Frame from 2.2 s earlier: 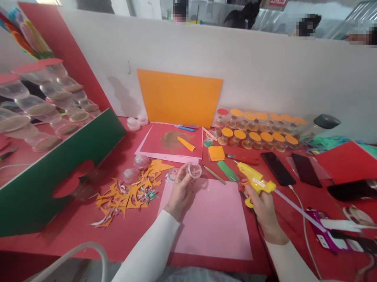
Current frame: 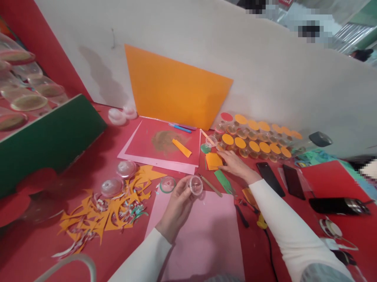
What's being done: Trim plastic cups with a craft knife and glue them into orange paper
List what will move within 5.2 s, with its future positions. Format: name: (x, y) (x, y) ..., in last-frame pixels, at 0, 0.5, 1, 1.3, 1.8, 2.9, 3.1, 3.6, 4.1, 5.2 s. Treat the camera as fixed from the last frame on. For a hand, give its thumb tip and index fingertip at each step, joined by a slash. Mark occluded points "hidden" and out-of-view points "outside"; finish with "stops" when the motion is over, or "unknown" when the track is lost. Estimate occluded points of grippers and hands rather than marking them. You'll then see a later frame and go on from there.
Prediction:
clear plastic cup: (196, 186) (194, 186) (196, 189) (198, 207) (208, 211) (208, 205) (208, 205) (209, 206) (208, 207) (206, 208)
orange paper square: (214, 161) (228, 169) (208, 212) (210, 212) (212, 207) (210, 201) (210, 202) (210, 202) (209, 203) (207, 211)
left hand: (192, 187)/(194, 181) (190, 186)/(191, 180) (194, 189)/(190, 181) (203, 212)/(193, 196) (206, 219)/(207, 200) (205, 212)/(205, 187) (205, 212)/(205, 187) (206, 210)/(207, 189) (204, 209)/(207, 193) (201, 210)/(202, 195)
right hand: (219, 165)/(214, 153) (236, 171)/(221, 173) (208, 222)/(208, 202) (220, 209)/(217, 196) (213, 217)/(213, 207) (210, 211)/(211, 206) (210, 211)/(212, 206) (210, 210)/(211, 206) (208, 211)/(207, 206) (216, 210)/(210, 201)

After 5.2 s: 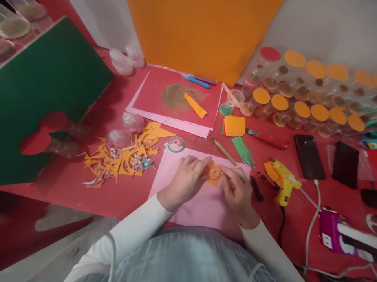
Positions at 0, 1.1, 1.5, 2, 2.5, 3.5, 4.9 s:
orange paper square: (213, 175) (210, 174) (210, 172) (206, 168) (208, 170) hidden hidden
left hand: (207, 173)/(210, 159) (207, 173)/(208, 166) (201, 170)/(205, 169) unknown
right hand: (223, 176)/(217, 166) (210, 174)/(211, 173) (209, 173)/(208, 172) (203, 173)/(205, 171) (205, 178)/(202, 166) (205, 174)/(203, 169) (208, 175)/(204, 174)

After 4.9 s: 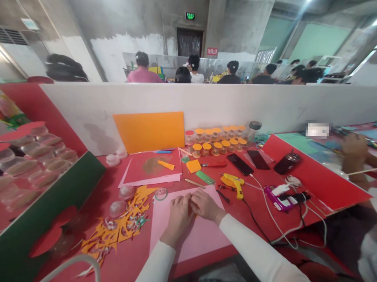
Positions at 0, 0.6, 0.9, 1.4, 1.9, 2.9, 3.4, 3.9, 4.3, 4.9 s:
left hand: (189, 207)/(190, 195) (186, 209)/(188, 195) (186, 210)/(188, 194) (188, 217)/(183, 195) (189, 212)/(187, 190) (184, 214)/(182, 196) (189, 217)/(183, 197) (189, 215)/(183, 200) (187, 211)/(182, 199) (181, 215)/(184, 207)

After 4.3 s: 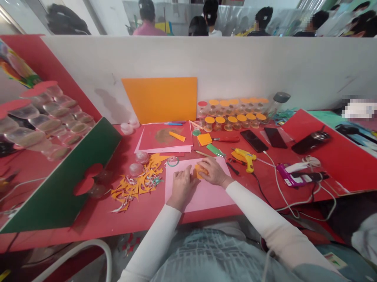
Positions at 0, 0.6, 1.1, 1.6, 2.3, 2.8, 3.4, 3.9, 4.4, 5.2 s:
orange paper square: (199, 172) (197, 171) hidden hidden (203, 174) (202, 176) stops
left hand: (195, 177)/(191, 167) (189, 179)/(192, 173) (201, 176)/(201, 161) (200, 174)/(200, 161) (203, 177)/(202, 161) (202, 177)/(203, 163) (203, 178)/(203, 162) stops
right hand: (198, 171)/(196, 166) (199, 170)/(196, 171) (199, 170)/(197, 171) (201, 171)/(200, 172) (199, 177)/(201, 172) (201, 176)/(199, 174) (200, 176)/(198, 173) (199, 177)/(202, 176) stops

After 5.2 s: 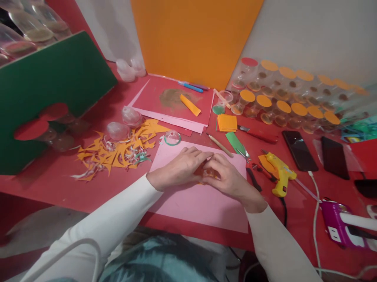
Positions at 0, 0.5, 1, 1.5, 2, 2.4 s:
orange paper square: (206, 175) (204, 176) (208, 178) (207, 180) (205, 181) (203, 184)

